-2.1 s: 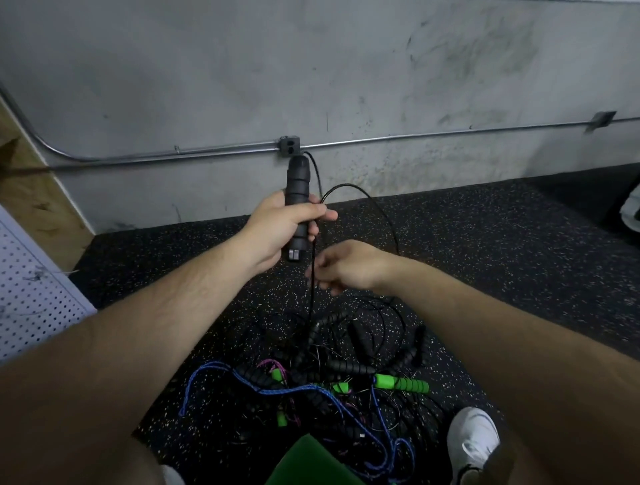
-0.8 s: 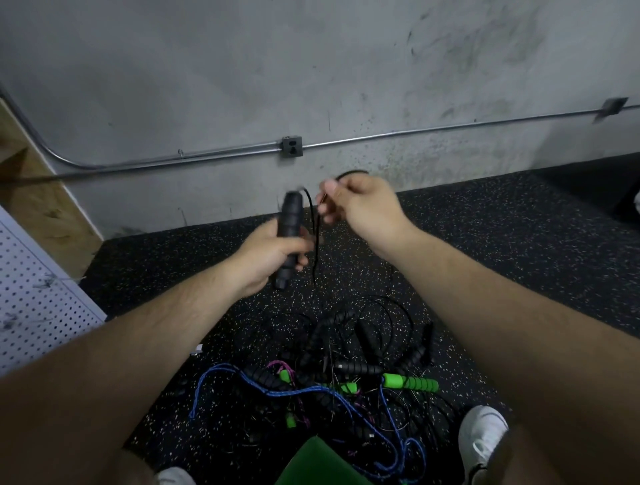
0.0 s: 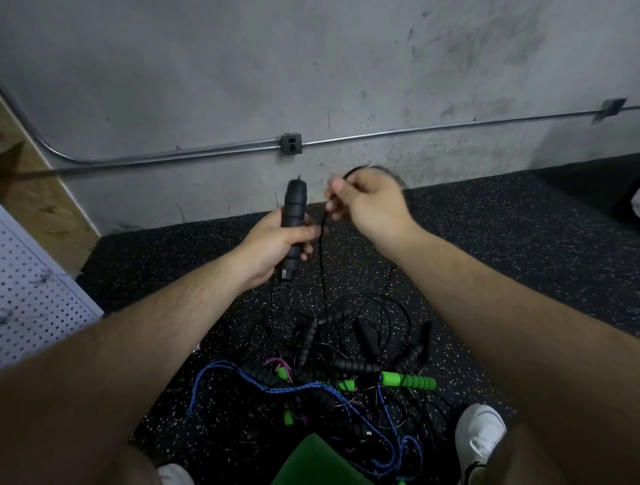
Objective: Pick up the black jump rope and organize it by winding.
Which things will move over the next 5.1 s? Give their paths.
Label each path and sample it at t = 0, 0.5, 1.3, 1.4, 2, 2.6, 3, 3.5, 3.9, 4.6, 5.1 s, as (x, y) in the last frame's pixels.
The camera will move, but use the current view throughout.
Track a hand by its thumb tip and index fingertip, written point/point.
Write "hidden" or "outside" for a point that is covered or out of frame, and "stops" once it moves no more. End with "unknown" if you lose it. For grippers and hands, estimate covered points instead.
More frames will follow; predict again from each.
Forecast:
black jump rope with foam handles: (293, 228) (309, 237) (301, 244) (307, 257) (303, 252) (314, 233) (322, 261) (312, 237) (315, 239) (329, 253) (328, 255)
left hand: (318, 240)/(312, 227) (334, 246)/(321, 233) (328, 250)/(321, 236) (330, 261)/(323, 248) (331, 258)/(322, 246) (340, 240)/(332, 226) (349, 262)/(341, 249) (338, 244)/(332, 238) (340, 242)/(334, 242) (349, 256)/(344, 236) (344, 244)/(342, 240)
right hand: (340, 181)/(335, 191) (361, 155)/(351, 164) (345, 187)/(335, 191) (359, 171)/(350, 172) (369, 170)/(355, 173) (344, 215)/(346, 235) (426, 120)/(413, 127) (397, 153)/(388, 162) (431, 133)/(415, 142) (380, 169)/(370, 186) (333, 208)/(343, 232)

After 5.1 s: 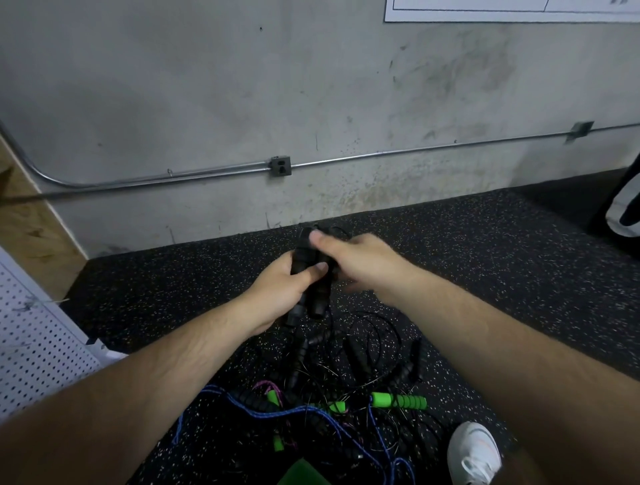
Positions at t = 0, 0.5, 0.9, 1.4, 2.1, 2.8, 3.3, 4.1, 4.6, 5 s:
black jump rope with foam handles: (312, 278) (312, 254) (299, 267) (292, 269) (277, 269) (263, 243) (237, 244) (282, 265) stops
left hand: (327, 267)/(325, 262) (291, 274)/(293, 255) (295, 288)/(292, 243) (279, 289)/(280, 238) (290, 285)/(290, 227) (271, 247)/(271, 215) (243, 250)/(249, 215) (290, 283)/(302, 232) (290, 288)/(300, 232) (289, 285)/(297, 228)
right hand: (315, 233)/(326, 255) (315, 287)/(321, 235) (294, 294)/(301, 231) (308, 294)/(311, 248) (282, 284)/(297, 247) (197, 315)/(200, 317) (261, 294)/(274, 306) (309, 264)/(323, 262) (307, 270)/(321, 261) (300, 263)/(315, 261)

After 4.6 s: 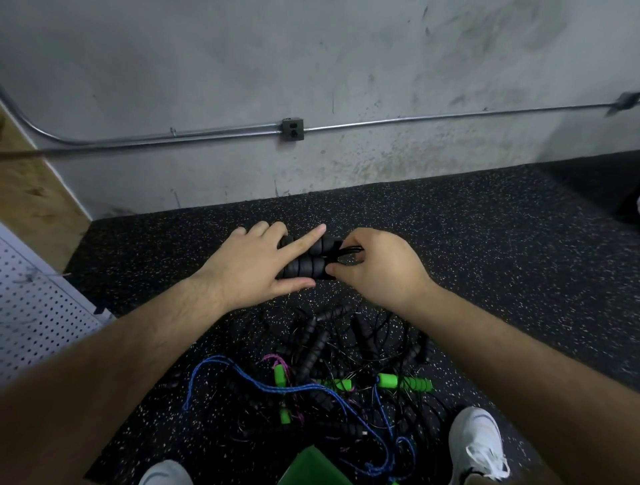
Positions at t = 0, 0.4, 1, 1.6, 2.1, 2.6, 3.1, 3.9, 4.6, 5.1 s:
black jump rope with foam handles: (302, 259) (299, 258) (285, 259) (315, 267) (267, 237) (325, 294) (305, 251) (328, 291) (283, 230) (314, 287)
left hand: (310, 284)/(323, 221) (309, 281)/(320, 216) (296, 277)/(290, 217) (326, 290)/(317, 232) (274, 258)/(260, 211) (330, 316)/(333, 261) (312, 275)/(300, 224) (338, 317)/(342, 258) (288, 254)/(285, 201) (308, 305)/(325, 258)
right hand: (329, 263)/(344, 254) (321, 256)/(337, 253) (341, 251)/(344, 257) (347, 252)/(340, 262) (291, 304)/(301, 328) (372, 225)/(367, 231) (314, 298)/(323, 320) (351, 242)/(356, 249) (300, 293)/(302, 317) (344, 238)/(343, 238)

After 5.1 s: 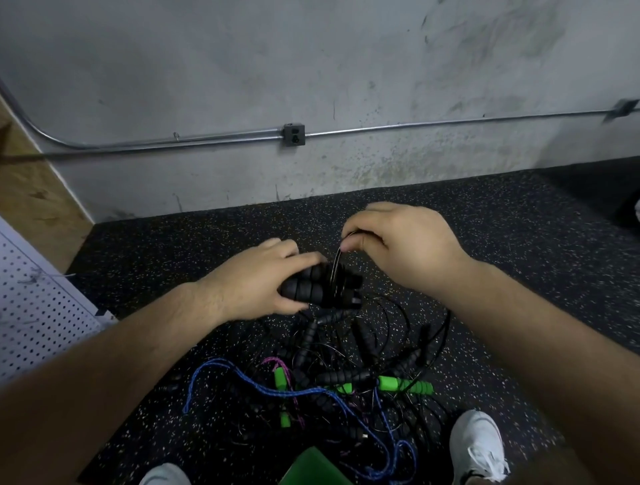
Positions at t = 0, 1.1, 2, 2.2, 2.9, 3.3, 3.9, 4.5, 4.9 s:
black jump rope with foam handles: (316, 286) (286, 244) (302, 272) (306, 270) (300, 234) (313, 261) (312, 256) (322, 278) (323, 273)
left hand: (310, 304)/(326, 258) (293, 271)/(291, 240) (291, 288)/(312, 233) (296, 286)/(318, 232) (291, 265)/(301, 206) (291, 281)/(316, 227) (285, 279)/(305, 222) (298, 295)/(321, 242) (299, 291)/(339, 236)
right hand: (345, 237)/(344, 238) (372, 229)/(375, 250) (441, 272)/(443, 281) (420, 268)/(397, 241) (377, 250)/(376, 268) (351, 258)/(370, 265) (340, 251)/(356, 253) (359, 239)/(359, 243) (358, 241)/(350, 262)

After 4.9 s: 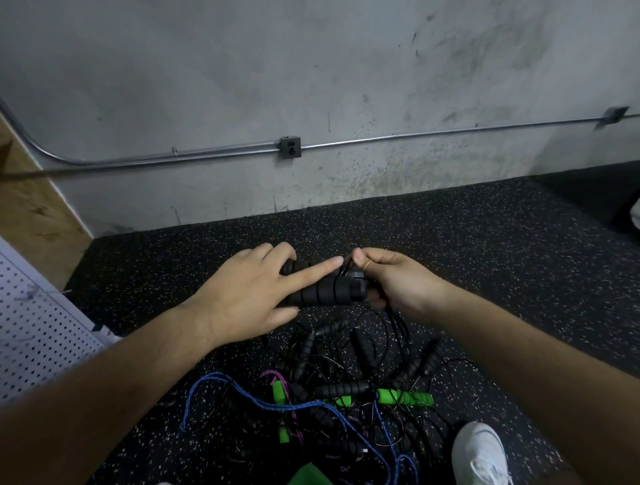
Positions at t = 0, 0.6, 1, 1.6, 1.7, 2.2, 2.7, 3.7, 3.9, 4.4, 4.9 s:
black jump rope with foam handles: (316, 286) (319, 271) (313, 274) (309, 280) (310, 283) (320, 274) (278, 257) (317, 277) (297, 267) (325, 316) (332, 279)
left hand: (293, 305)/(331, 250) (302, 293)/(312, 224) (324, 300)/(327, 231) (317, 301)/(327, 241) (319, 302)/(330, 243) (332, 300)/(323, 234) (285, 276)/(277, 222) (315, 294)/(314, 238) (295, 283)/(295, 230) (311, 334)/(323, 279) (323, 304)/(326, 242)
right hand: (350, 254)/(344, 274) (347, 231)/(346, 241) (339, 242)/(337, 246) (356, 256)/(366, 282) (353, 259)/(363, 281) (347, 244)/(339, 262) (304, 317)/(321, 339) (325, 305)/(330, 327) (308, 325)/(329, 343) (350, 265)/(350, 264) (336, 291)/(335, 310)

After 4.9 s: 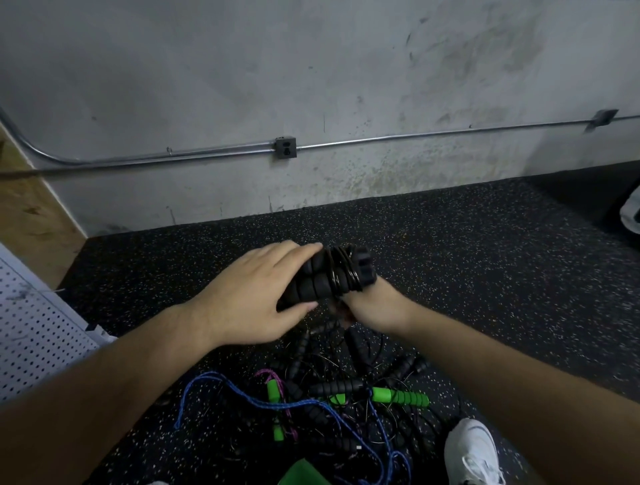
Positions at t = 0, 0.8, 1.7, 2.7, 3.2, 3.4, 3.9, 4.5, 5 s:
black jump rope with foam handles: (324, 276) (318, 300) (293, 266) (321, 277) (299, 270) (307, 281) (363, 294) (303, 306) (336, 229)
left hand: (315, 300)/(317, 240) (306, 312)/(325, 261) (275, 284)/(288, 238) (301, 299)/(306, 246) (278, 290)/(284, 244) (290, 306)/(309, 264) (330, 329)/(345, 258) (286, 317)/(316, 277) (304, 292)/(335, 236)
right hand: (328, 289)/(327, 307) (333, 266)/(333, 276) (297, 340)/(312, 358) (311, 304)/(305, 333) (290, 348)/(300, 357) (307, 298)/(312, 299) (341, 317)/(345, 332) (300, 306)/(309, 298) (324, 256)/(319, 261)

